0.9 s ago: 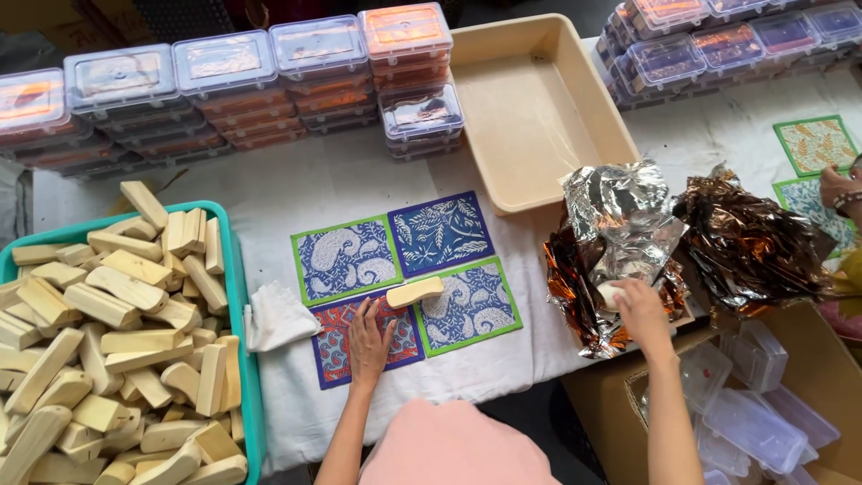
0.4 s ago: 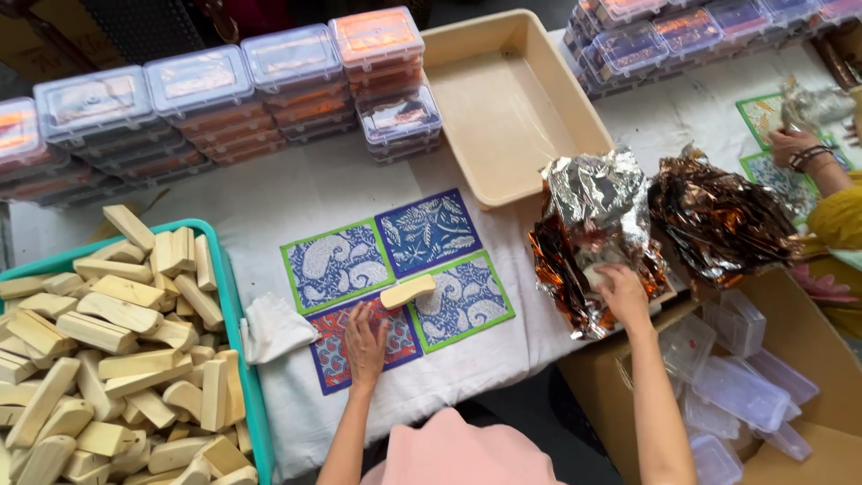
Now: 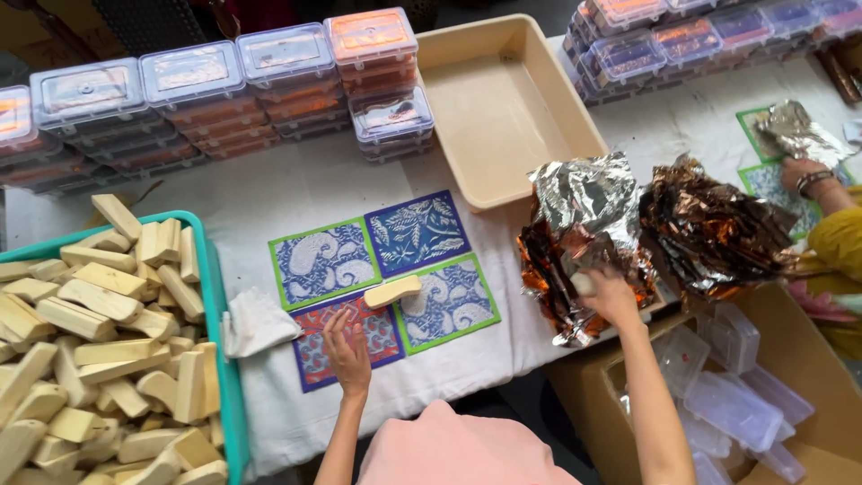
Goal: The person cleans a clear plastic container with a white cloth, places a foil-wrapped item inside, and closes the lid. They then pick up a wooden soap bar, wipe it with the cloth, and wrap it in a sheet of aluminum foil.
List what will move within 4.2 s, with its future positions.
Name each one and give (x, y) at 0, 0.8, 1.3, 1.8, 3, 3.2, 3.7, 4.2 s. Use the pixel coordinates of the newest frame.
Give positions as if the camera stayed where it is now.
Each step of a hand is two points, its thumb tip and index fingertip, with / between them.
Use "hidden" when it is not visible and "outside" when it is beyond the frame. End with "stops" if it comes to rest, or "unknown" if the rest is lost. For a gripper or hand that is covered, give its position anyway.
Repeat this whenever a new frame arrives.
pale wooden soap bar: (392, 291) (392, 291) (392, 291) (392, 291) hidden hidden (407, 287) (352, 308)
silver and copper foil sheet: (586, 205) (605, 234) (582, 244) (549, 284) (339, 272) (330, 267) (323, 266) (339, 264)
round white stone: (583, 283) (617, 277) (623, 281) (611, 253) (549, 293) stops
left hand: (359, 322)/(348, 309) (597, 262)/(584, 230) (567, 248)/(560, 243) (524, 251)/(523, 248) (369, 306)/(355, 289) (387, 331)/(361, 291) (351, 323)/(364, 291) (397, 343)/(391, 310)
right hand: (579, 299)/(581, 268) (595, 297)/(591, 266) (616, 293)/(616, 275) (587, 265)/(597, 248) (403, 323)/(386, 307) (403, 311)/(388, 281) (415, 302)/(411, 268) (369, 317)/(360, 291)

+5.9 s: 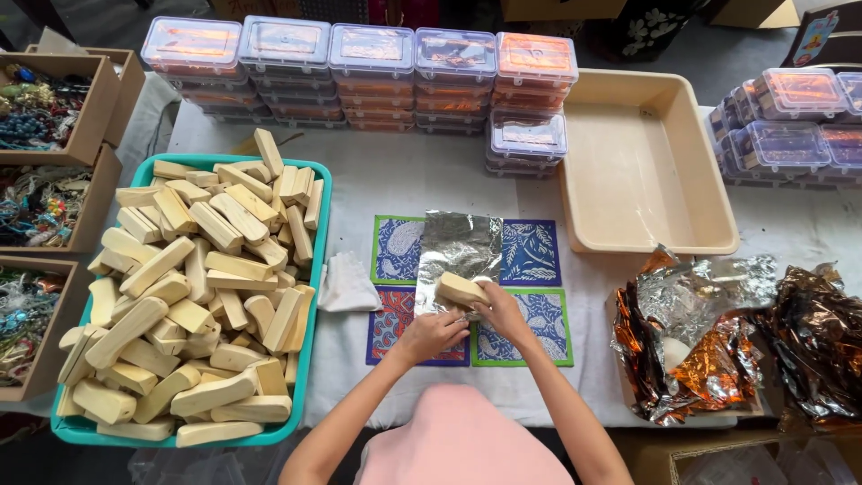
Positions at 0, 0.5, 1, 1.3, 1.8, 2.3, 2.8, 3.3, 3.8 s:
pale wooden soap bar: (462, 290) (466, 307) (464, 311) (470, 308) stops
right hand: (472, 303)/(477, 284) (477, 317)/(482, 297) (476, 328)/(478, 305) (483, 322)/(483, 301) (483, 319)/(478, 293) (476, 315)/(479, 289) (482, 324)/(479, 292) (479, 321)/(480, 292) (472, 324)/(480, 290)

